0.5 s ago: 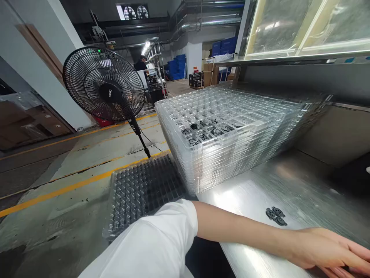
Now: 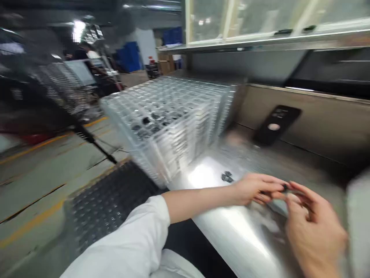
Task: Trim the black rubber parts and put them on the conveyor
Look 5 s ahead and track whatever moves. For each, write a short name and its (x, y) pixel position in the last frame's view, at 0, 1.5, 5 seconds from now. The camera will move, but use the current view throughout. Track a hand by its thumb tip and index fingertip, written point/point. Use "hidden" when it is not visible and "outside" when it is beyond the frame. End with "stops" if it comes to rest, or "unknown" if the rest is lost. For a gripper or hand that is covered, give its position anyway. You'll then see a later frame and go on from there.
small black rubber part: (285, 188) (293, 188) hidden
left hand: (290, 192)/(297, 192) (298, 190)/(302, 187) (187, 83)/(180, 95)

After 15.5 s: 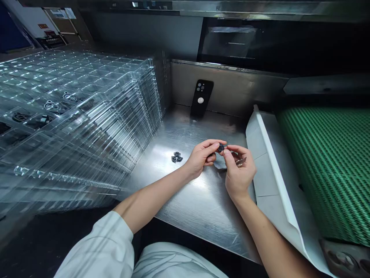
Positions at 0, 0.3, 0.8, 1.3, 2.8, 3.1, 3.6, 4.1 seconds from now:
metal trimming knife: (239, 161) (243, 161) (246, 159) (247, 158) (223, 150) stops
small black rubber part: (221, 148) (223, 150) (224, 149) (219, 144) (219, 140) stops
left hand: (222, 144)/(226, 144) (226, 147)/(231, 148) (228, 149)/(231, 146) (223, 144)/(224, 141) (224, 141)/(222, 137) stops
right hand: (225, 150)/(228, 148) (226, 150)/(233, 148) (228, 149)/(232, 148) (231, 148)/(229, 147) (224, 149)/(219, 157) stops

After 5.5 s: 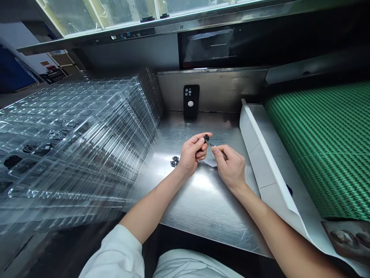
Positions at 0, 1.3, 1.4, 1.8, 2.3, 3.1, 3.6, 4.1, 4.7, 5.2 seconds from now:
metal trimming knife: (215, 148) (229, 146) (229, 144) (214, 155) (216, 155) (231, 142) (229, 143) (230, 142) (224, 142) (214, 148)
small black rubber part: (206, 139) (212, 150) (205, 150) (200, 147) (203, 145) (216, 145) (215, 147) (216, 146) (209, 142) (209, 139)
left hand: (208, 138)/(211, 135) (218, 146)/(216, 145) (210, 143)/(209, 143) (199, 142)/(198, 141) (203, 142)/(200, 142) (218, 145)/(219, 141) (218, 143)/(220, 143) (218, 145)/(222, 143) (211, 141)/(214, 139) (210, 140)/(213, 137)
right hand: (214, 147)/(214, 155) (220, 145)/(218, 152) (221, 145)/(217, 150) (206, 153)/(206, 149) (207, 153)/(208, 150) (220, 144)/(220, 150) (216, 145)/(217, 148) (219, 145)/(218, 151) (221, 143)/(215, 150) (214, 146)/(212, 156)

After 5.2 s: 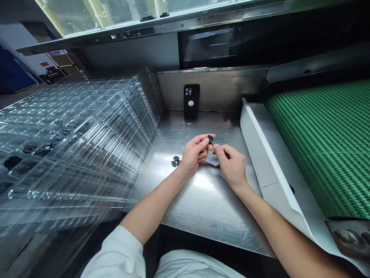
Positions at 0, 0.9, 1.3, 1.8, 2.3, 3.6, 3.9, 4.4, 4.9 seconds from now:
metal trimming knife: (215, 148) (215, 149) (216, 148) (215, 149) (216, 148) (217, 148) (226, 144) (234, 143) (228, 144)
small black rubber part: (210, 139) (211, 140) (211, 139) (210, 140) (211, 140) (211, 140) (213, 143) (215, 145) (212, 145)
left hand: (212, 139)/(215, 137) (212, 139)/(215, 138) (212, 139)/(215, 137) (212, 139)/(215, 137) (212, 139)/(215, 138) (212, 140)/(215, 138) (215, 142)/(218, 141) stops
right hand: (215, 145)/(214, 156) (216, 146)/(215, 157) (215, 146)/(215, 158) (215, 146)/(215, 158) (215, 147)/(215, 157) (217, 146)/(216, 156) (219, 145)/(217, 149) (223, 146)/(224, 150) (217, 146)/(216, 150)

